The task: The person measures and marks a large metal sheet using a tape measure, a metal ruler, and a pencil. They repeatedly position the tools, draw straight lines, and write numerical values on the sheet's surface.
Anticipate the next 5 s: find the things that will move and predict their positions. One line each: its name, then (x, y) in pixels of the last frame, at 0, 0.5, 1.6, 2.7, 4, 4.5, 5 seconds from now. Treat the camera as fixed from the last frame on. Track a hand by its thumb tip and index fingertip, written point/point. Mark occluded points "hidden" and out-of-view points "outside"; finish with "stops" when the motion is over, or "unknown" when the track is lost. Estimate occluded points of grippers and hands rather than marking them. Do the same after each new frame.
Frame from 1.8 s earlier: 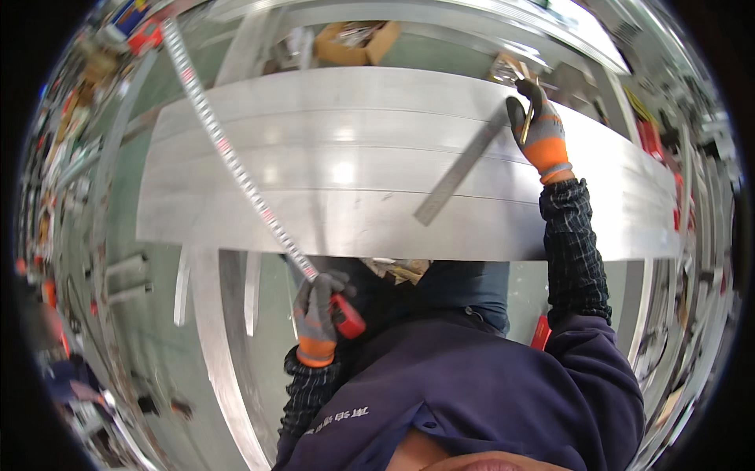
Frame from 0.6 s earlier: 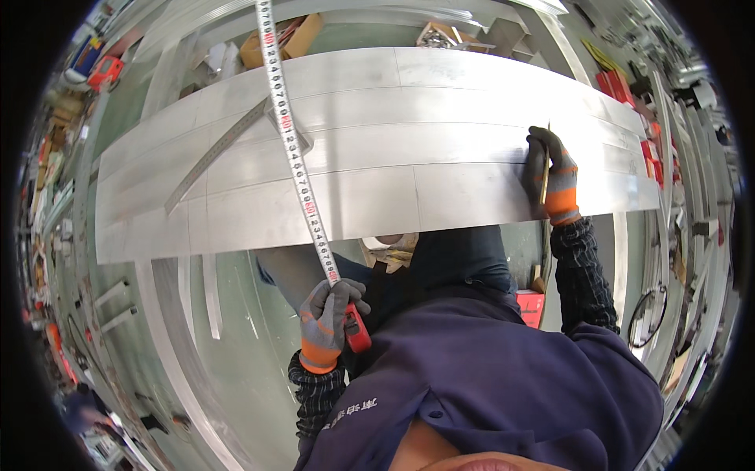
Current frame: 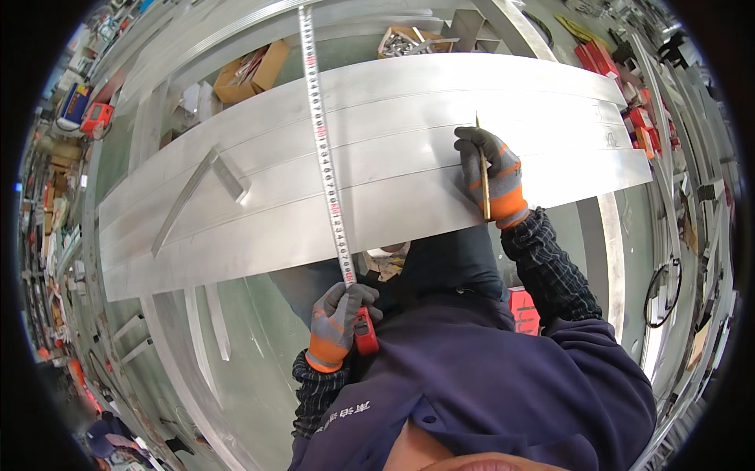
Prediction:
red tape measure: (365, 333) (394, 319) (455, 318) (390, 333) (358, 352) stops
wooden pencil: (484, 171) (483, 172) (480, 175) (478, 176) (347, 56) stops
left hand: (355, 287)/(366, 296) (391, 269)/(401, 280) (441, 272)/(455, 278) (366, 292)/(374, 295) (338, 319)/(346, 318) stops
right hand: (468, 147)/(462, 133) (463, 152)/(456, 140) (457, 163)/(449, 144) (454, 163)/(446, 146) (322, 77)/(316, 82) (318, 82)/(317, 82) (317, 84)/(317, 85)

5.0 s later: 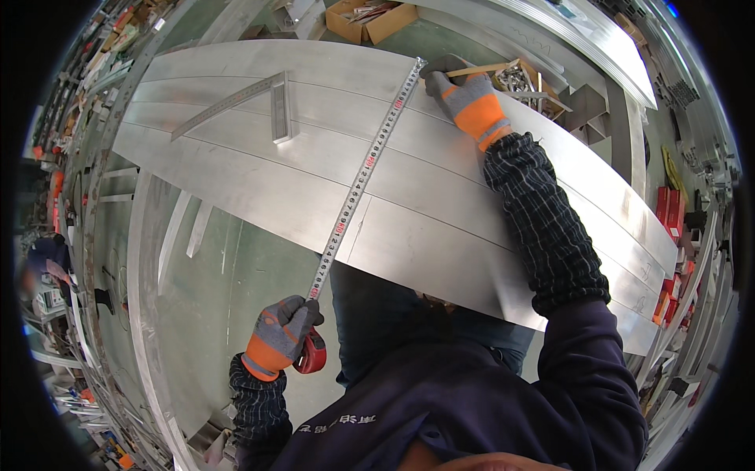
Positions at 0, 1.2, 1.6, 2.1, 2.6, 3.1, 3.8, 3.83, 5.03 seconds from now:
red tape measure: (310, 352) (316, 351) (312, 352) (307, 359) (307, 362) stops
wooden pencil: (474, 69) (427, 227) (435, 230) (429, 212) (424, 214) (410, 229) (411, 229) (411, 228) (409, 235)
left hand: (310, 311)/(314, 317) (316, 304)/(321, 314) (305, 303)/(317, 313) (302, 317)/(314, 327) (303, 323)/(312, 331) (302, 326)/(311, 329) (303, 328)/(309, 332) stops
right hand: (429, 77)/(430, 77) (383, 229)/(375, 219) (393, 225)/(385, 220) (386, 214)/(381, 207) (383, 215)/(375, 208) (371, 232)/(363, 225) (371, 233)/(365, 222) (371, 233)/(365, 222) (368, 237)/(362, 229)

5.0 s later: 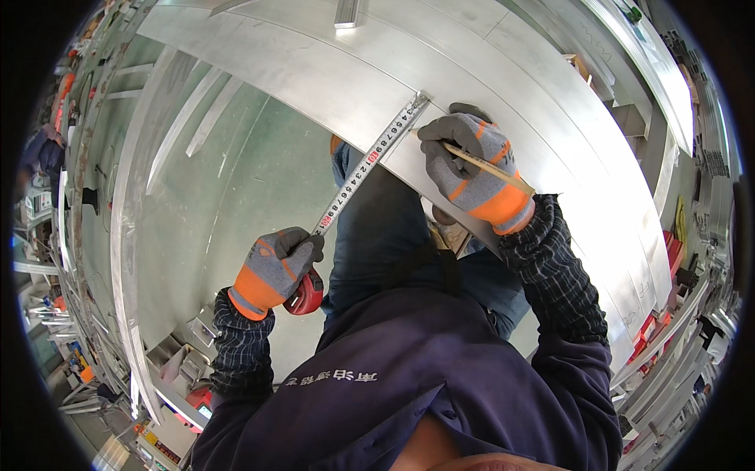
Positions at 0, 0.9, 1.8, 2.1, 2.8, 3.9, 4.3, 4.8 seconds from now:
red tape measure: (306, 293) (305, 295) (532, 361) (564, 368) (557, 397) (567, 388) stops
wooden pencil: (477, 161) (484, 163) (599, 364) (609, 371) (650, 333) (680, 286) (676, 278) (674, 275)
left hand: (313, 243)/(318, 254) (309, 246)/(316, 254) (569, 320)/(552, 333) (600, 336)/(586, 346) (585, 374)/(579, 378) (589, 363)/(580, 368) stops
right hand: (428, 150)/(426, 138) (436, 152)/(433, 138) (607, 339)/(619, 328) (620, 352)/(631, 339) (653, 321)/(654, 317) (679, 275)/(672, 268) (670, 269)/(662, 265) (668, 266)/(661, 262)

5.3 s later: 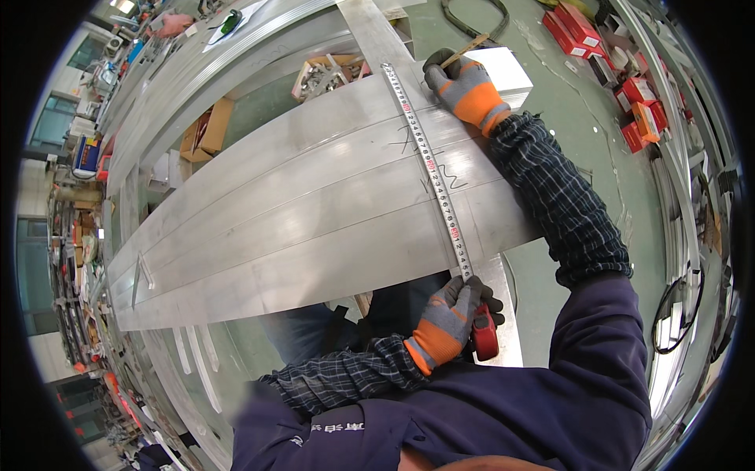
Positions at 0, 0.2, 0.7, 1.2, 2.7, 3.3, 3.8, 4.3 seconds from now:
red tape measure: (484, 333) (483, 336) (486, 353) (488, 350) (487, 353) (420, 344) (370, 351) (344, 357)
wooden pencil: (461, 52) (461, 52) (545, 100) (558, 227) (526, 228) (558, 262) (443, 357) (401, 369)
left hand: (477, 281)/(485, 292) (476, 282)/(483, 294) (486, 298)/(494, 310) (486, 296)/(494, 306) (482, 300)/(496, 307) (393, 290)/(418, 298) (333, 300)/(370, 300) (358, 336)/(321, 300)
right hand: (424, 70)/(437, 77) (425, 71)/(437, 77) (490, 98)/(481, 90) (522, 218)/(514, 209) (486, 234)/(486, 223) (517, 252)/(511, 248) (410, 341)/(403, 328) (368, 359)/(357, 343)

